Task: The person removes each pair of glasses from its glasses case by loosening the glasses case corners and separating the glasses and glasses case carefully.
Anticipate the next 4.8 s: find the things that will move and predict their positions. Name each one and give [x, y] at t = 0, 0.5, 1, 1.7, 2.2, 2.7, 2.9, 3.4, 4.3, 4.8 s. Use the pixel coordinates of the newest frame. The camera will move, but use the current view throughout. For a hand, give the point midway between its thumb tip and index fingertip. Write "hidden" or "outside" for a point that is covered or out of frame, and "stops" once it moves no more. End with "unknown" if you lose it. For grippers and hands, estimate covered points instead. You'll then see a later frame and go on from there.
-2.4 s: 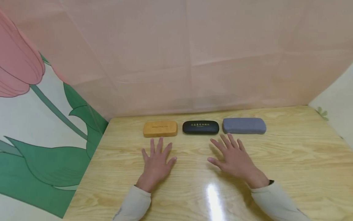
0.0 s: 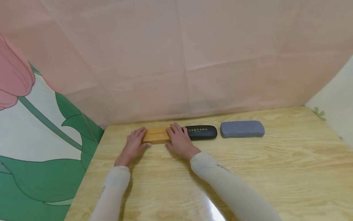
orange wood-grain glasses case: [157, 136] [158, 138] [157, 144] [160, 146] [164, 147] [166, 151] [169, 152] [180, 150] [199, 149] [202, 150]
left hand: [155, 136] [155, 138] [155, 145] [157, 147] [162, 148] [164, 152] [167, 154] [177, 152] [196, 152] [197, 153]
right hand: [172, 137] [172, 140] [174, 146] [176, 149] [181, 148] [184, 151] [187, 153] [198, 153] [217, 151] [217, 151]

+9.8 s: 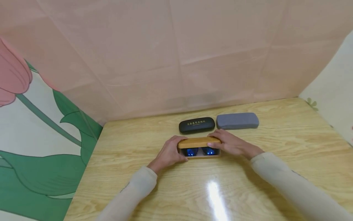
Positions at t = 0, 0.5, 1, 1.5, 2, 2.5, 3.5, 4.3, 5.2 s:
blue-lens sunglasses: [200, 151] [200, 151] [200, 151] [198, 149] [199, 149] [199, 148] [201, 149] [199, 161] [189, 175]
right hand: [214, 140] [213, 135] [211, 144] [207, 148] [207, 148] [207, 148] [209, 147] [207, 159] [196, 172]

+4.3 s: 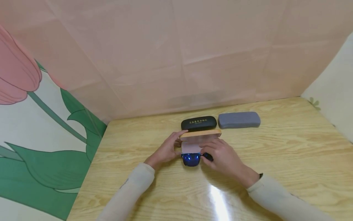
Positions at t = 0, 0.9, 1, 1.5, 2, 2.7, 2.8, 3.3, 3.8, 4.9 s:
blue-lens sunglasses: [200, 158] [190, 171] [189, 171] [183, 174] [175, 177] [172, 177] [171, 177] [172, 177] stops
right hand: [208, 156] [197, 169] [196, 169] [189, 173] [182, 175] [179, 177] [179, 177] [179, 174] [200, 154] [217, 130]

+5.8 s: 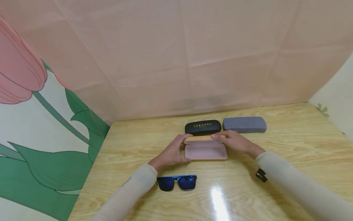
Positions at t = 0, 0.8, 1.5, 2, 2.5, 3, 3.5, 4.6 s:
left hand: [198, 148] [198, 151] [199, 152] [199, 152] [200, 153] [201, 154] [207, 155] [208, 155]
right hand: [219, 136] [218, 141] [218, 145] [218, 147] [218, 149] [218, 152] stops

